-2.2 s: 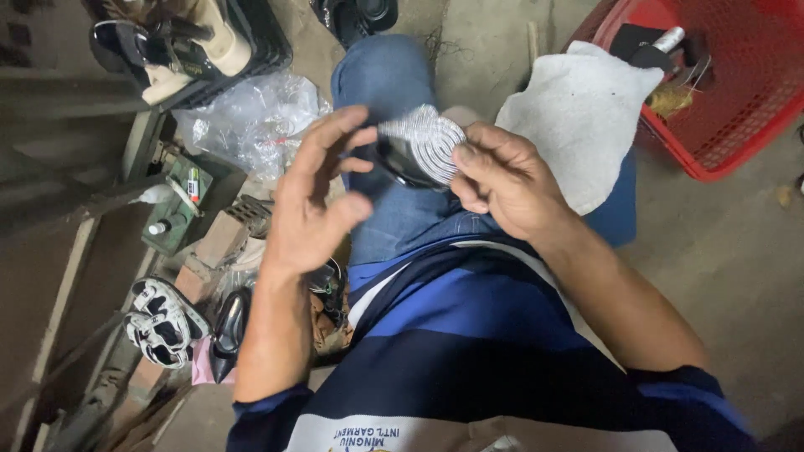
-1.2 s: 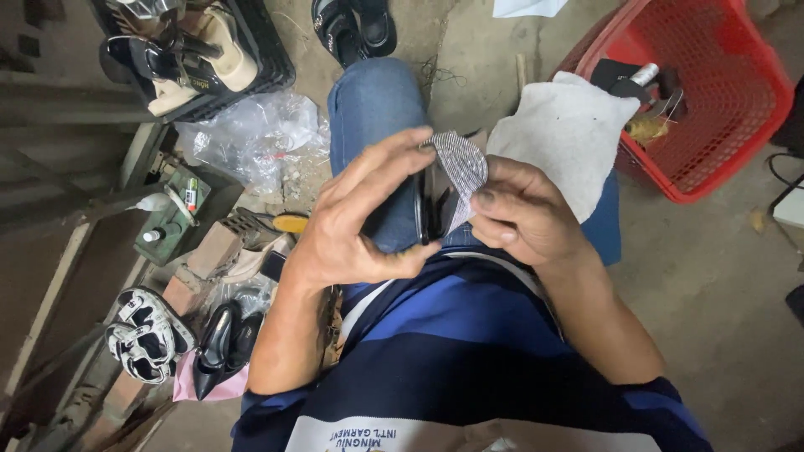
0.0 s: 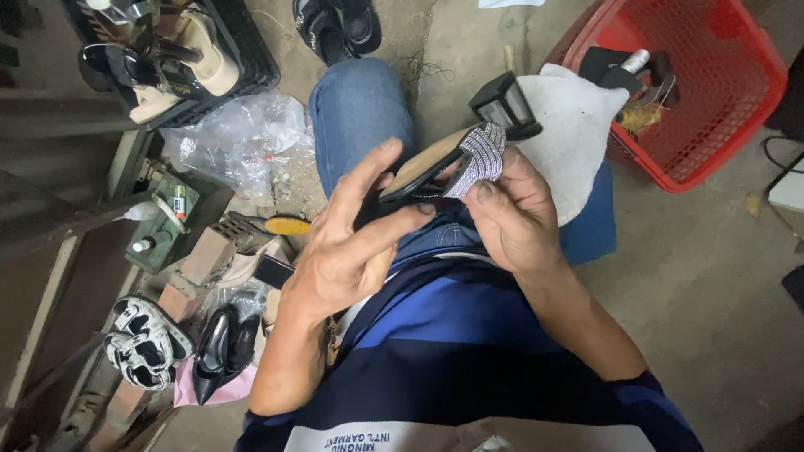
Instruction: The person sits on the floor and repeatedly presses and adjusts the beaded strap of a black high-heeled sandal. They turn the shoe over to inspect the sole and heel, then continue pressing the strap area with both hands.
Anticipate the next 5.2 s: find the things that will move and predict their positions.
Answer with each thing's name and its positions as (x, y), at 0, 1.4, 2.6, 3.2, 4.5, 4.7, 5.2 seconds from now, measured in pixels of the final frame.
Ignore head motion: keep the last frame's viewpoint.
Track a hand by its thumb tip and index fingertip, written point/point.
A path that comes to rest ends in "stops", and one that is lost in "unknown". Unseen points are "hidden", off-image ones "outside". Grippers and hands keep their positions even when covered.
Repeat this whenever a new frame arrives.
black high-heeled sandal with beaded strap: (462, 153) (470, 152) (484, 159) (474, 221) (551, 161) (608, 119) (608, 126)
left hand: (386, 217)/(422, 203) (467, 210)/(450, 188) (446, 205)/(439, 196) (438, 285)/(421, 274) (537, 221)/(551, 207) (578, 179)/(588, 173) (576, 173)/(582, 161)
right hand: (475, 186)/(465, 157) (489, 185)/(471, 148) (456, 192)/(451, 166) (453, 243)/(444, 243) (559, 211)/(556, 206) (596, 186)/(591, 181) (600, 182)/(589, 176)

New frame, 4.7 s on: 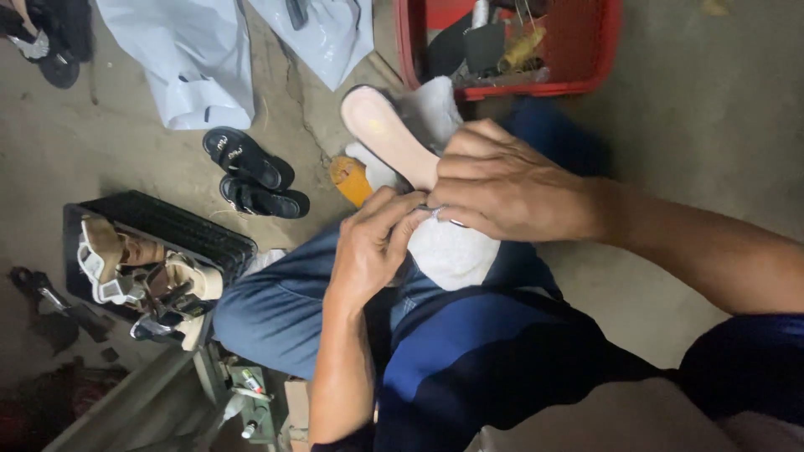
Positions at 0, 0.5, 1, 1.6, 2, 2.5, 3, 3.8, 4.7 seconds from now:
black high-heeled sandal with beaded strap: (407, 158) (428, 147) (418, 153) (416, 152) (421, 155) (426, 157) (398, 166) (381, 178) (414, 171)
left hand: (426, 213)/(433, 200) (429, 203)/(431, 186) (413, 193)/(422, 181) (384, 186)/(404, 182) (405, 211)/(408, 209) (418, 203)/(416, 197) (370, 213)/(321, 163) (379, 227)/(326, 174) (378, 218)/(373, 200)
right hand: (439, 210)/(438, 206) (456, 190)/(449, 189) (451, 192)/(442, 190) (436, 201)/(427, 193) (429, 204)/(423, 196) (429, 192)/(427, 196) (394, 216)/(403, 201) (405, 202)/(393, 201) (397, 209)/(396, 208)

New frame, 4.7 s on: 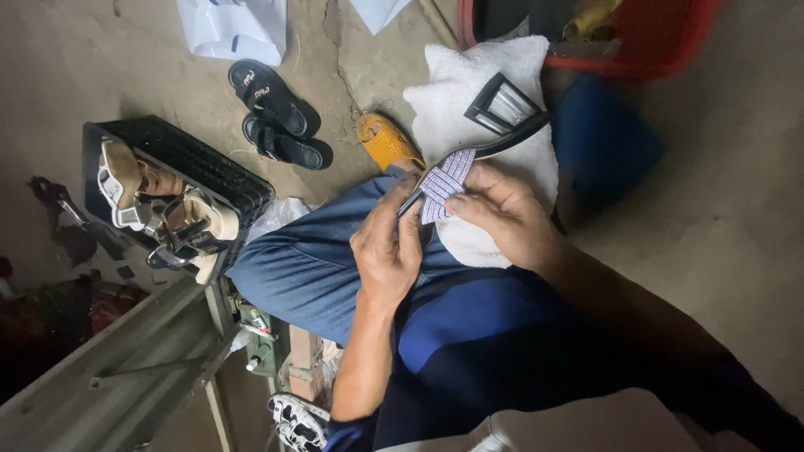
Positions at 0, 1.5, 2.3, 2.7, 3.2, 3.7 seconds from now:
black high-heeled sandal with beaded strap: (462, 158) (474, 155) (441, 204) (435, 218) (416, 196) (392, 86)
left hand: (414, 202)/(413, 182) (422, 202)/(422, 201) (438, 233)/(427, 184) (428, 247)/(426, 207) (396, 215)/(394, 187) (217, 236)/(211, 222)
right hand: (437, 198)/(436, 195) (442, 179)/(436, 171) (415, 257)/(422, 257) (415, 283)/(428, 265) (399, 239)/(407, 227) (406, 124)/(404, 116)

